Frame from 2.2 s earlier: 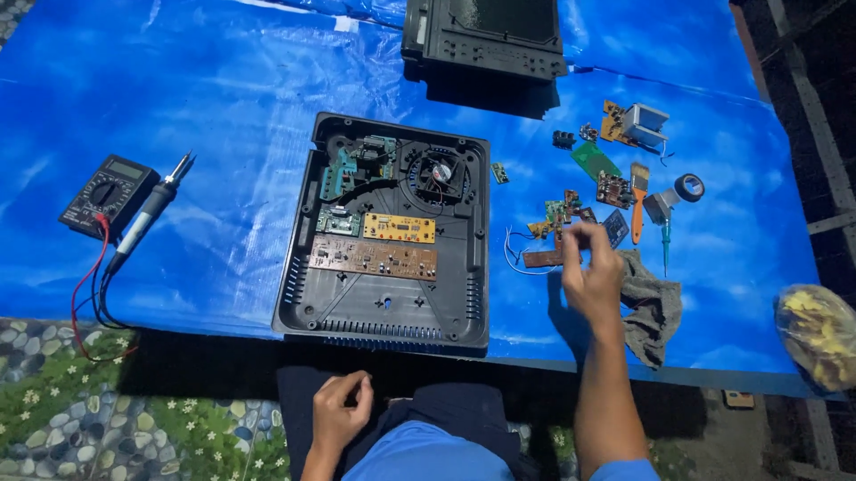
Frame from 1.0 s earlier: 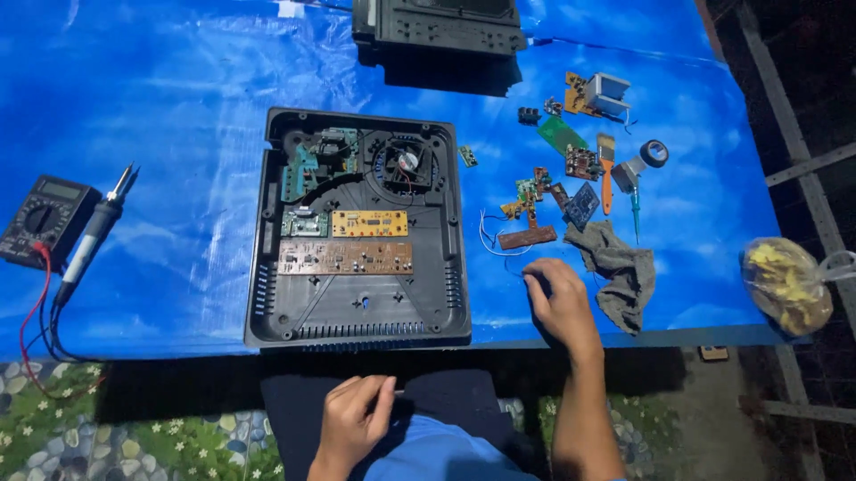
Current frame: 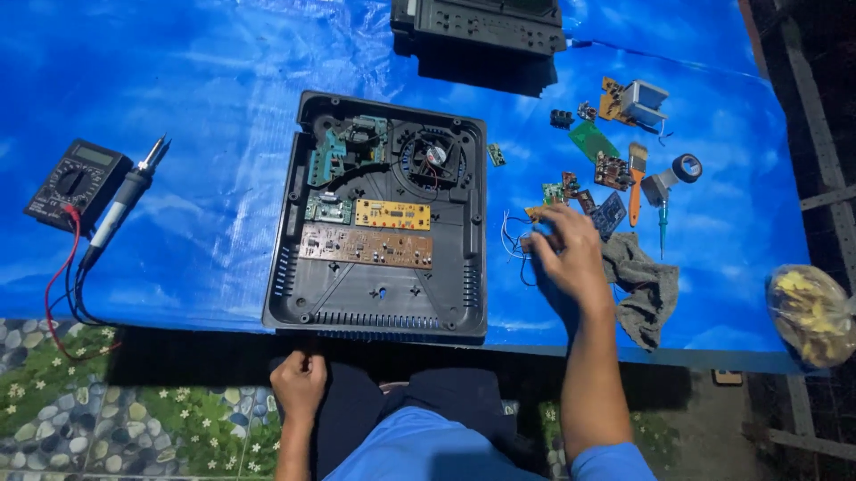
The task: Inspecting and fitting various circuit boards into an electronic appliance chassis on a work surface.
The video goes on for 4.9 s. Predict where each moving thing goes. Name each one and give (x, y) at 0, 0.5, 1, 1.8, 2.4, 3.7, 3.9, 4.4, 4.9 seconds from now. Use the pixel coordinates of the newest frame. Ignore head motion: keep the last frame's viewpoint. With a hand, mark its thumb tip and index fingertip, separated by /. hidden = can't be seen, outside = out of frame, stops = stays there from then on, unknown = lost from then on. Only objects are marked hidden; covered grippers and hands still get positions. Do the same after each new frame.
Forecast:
blue circuit board: (609, 214) (609, 214) (609, 214) (609, 214) (591, 191) (462, 248) (457, 244) (447, 268) (445, 272)
narrow brown circuit board with green underside: (531, 244) (547, 240) (548, 242) stops
right hand: (534, 237)/(539, 213) (562, 237)/(567, 218) (553, 242)/(562, 217) (561, 238)/(569, 222) (580, 200)/(587, 172) (475, 284)/(463, 266) (463, 283)/(454, 266) (448, 306)/(444, 292) (440, 306)/(439, 244)

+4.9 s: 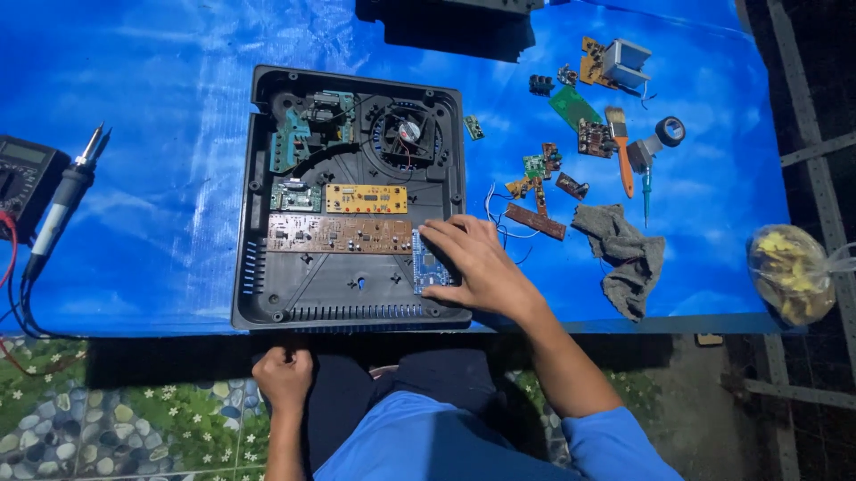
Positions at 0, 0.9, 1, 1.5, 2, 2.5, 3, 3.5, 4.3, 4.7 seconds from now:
right hand: (427, 294)/(423, 228) (436, 295)/(429, 220) (434, 294)/(430, 223) (427, 291)/(429, 234) (424, 299)/(426, 234) (427, 306)/(427, 246) (433, 309)/(427, 244) (432, 307)/(430, 235) (432, 305)/(433, 235) (430, 303)/(433, 245)

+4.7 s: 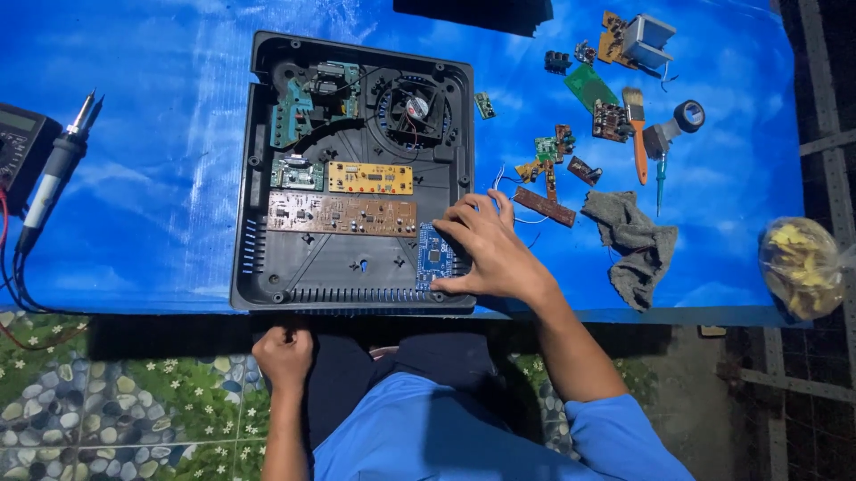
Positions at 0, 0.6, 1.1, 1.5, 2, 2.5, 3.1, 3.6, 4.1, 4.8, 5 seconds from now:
square brown circuit board with components: (611, 122) (611, 122) (611, 122) (611, 122) (611, 122) (611, 122) (610, 116) (595, 137) (489, 183) (439, 194) (431, 193)
left hand: (292, 328)/(294, 351) (293, 328)/(295, 349) (294, 330)/(292, 343) (294, 328)/(292, 342) (292, 329)/(291, 337) (288, 329)/(285, 343) (289, 323)/(286, 335) stops
right hand: (435, 286)/(439, 226) (436, 285)/(437, 227) (441, 284)/(430, 224) (441, 284)/(433, 221) (558, 211)/(583, 175) (580, 202)/(592, 182) (607, 135)/(622, 124) (602, 155)/(617, 138) (517, 190)/(512, 157) (447, 166)/(414, 137) (431, 163)/(397, 136)

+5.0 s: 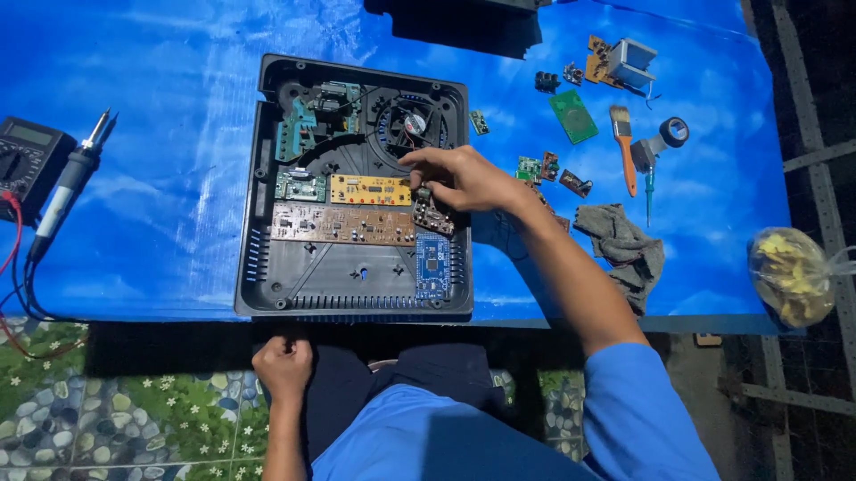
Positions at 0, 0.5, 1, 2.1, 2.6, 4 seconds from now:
narrow brown circuit board with green underside: (562, 223) (562, 223) (562, 223) (562, 223) (552, 215) (547, 239)
square brown circuit board with components: (433, 211) (432, 207) (438, 210) (602, 195) (612, 197) (612, 197)
right hand: (433, 184)/(401, 159) (423, 217)/(412, 173) (435, 229)/(428, 183) (583, 192)/(606, 161) (546, 231)/(555, 205) (580, 232)/(583, 214)

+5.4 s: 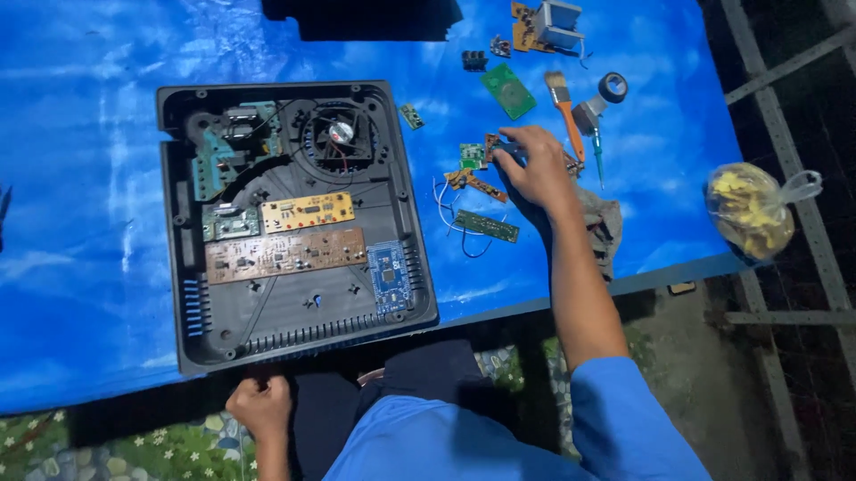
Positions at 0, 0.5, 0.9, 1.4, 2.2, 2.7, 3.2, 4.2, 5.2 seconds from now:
small brown circuit board: (494, 144) (486, 146) (405, 186) (371, 197) (367, 198) (370, 206) stops
right hand: (498, 154)/(503, 130) (496, 151)/(494, 136) (420, 192)/(406, 171) (377, 204)/(363, 185) (380, 199)/(366, 183) (368, 214)/(364, 201) (377, 222)/(372, 197) (375, 222)/(368, 199) (386, 284)/(379, 256)

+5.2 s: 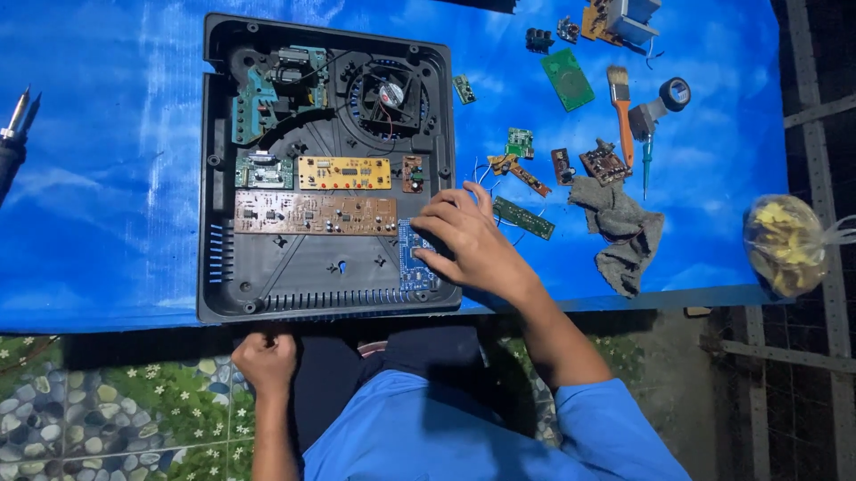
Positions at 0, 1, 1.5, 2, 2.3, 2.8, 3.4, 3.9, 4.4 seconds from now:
small yellow circuit board: (502, 164) (502, 164) (502, 164) (502, 164) (502, 164) (502, 164) (502, 164) (501, 166) (520, 137)
right hand: (418, 253)/(416, 223) (389, 237)/(385, 209) (381, 234)/(378, 203) (383, 229)/(375, 198) (382, 228)/(372, 197) (390, 231)/(378, 198) (532, 170)/(543, 141) (498, 178)/(503, 165) (521, 145)/(527, 134)

